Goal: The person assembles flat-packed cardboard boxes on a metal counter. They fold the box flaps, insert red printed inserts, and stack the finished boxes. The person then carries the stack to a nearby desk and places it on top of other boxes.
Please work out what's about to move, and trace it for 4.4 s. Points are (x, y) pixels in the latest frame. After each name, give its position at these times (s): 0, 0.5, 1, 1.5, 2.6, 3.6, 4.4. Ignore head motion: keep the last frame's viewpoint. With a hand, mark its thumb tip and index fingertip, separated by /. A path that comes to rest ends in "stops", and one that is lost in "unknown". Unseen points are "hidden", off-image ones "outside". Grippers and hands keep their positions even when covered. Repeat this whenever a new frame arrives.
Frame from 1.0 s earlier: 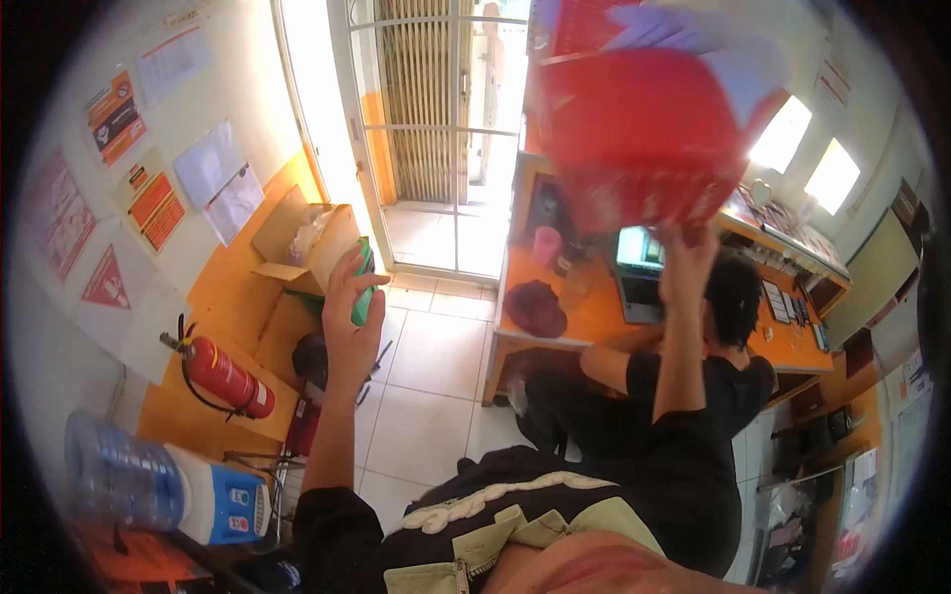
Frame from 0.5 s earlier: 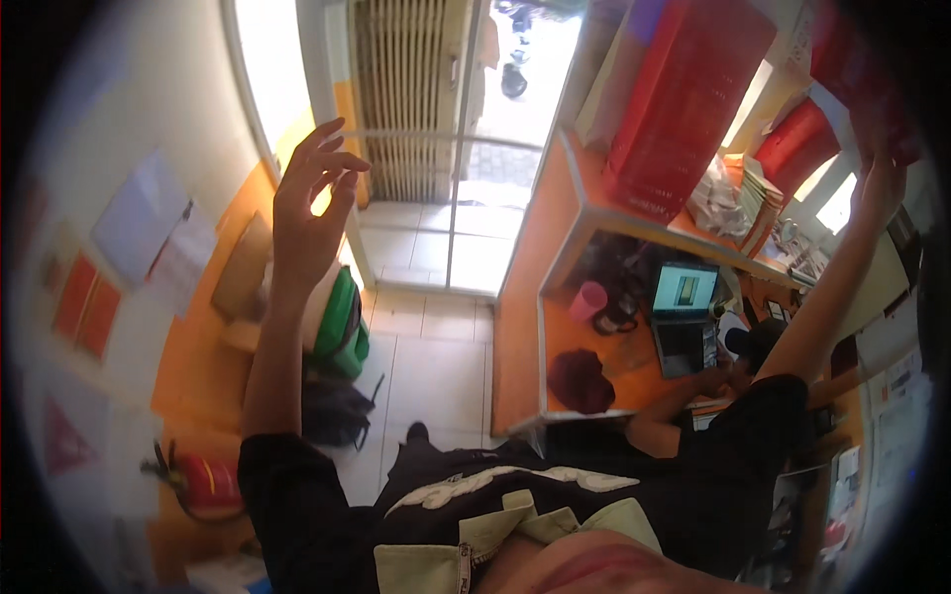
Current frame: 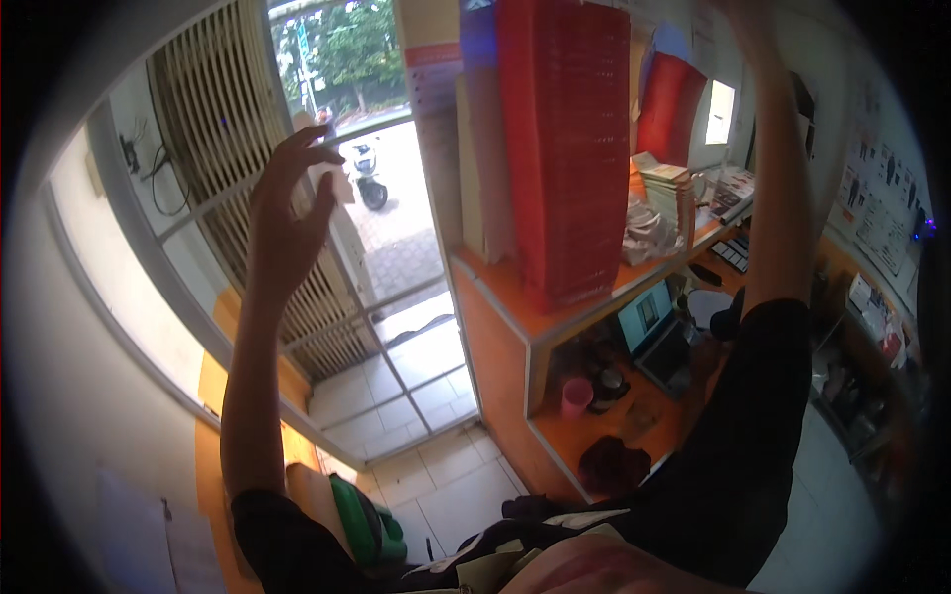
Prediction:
left hand: (328, 173)/(340, 152) outside outside outside outside outside outside/(508, 5)

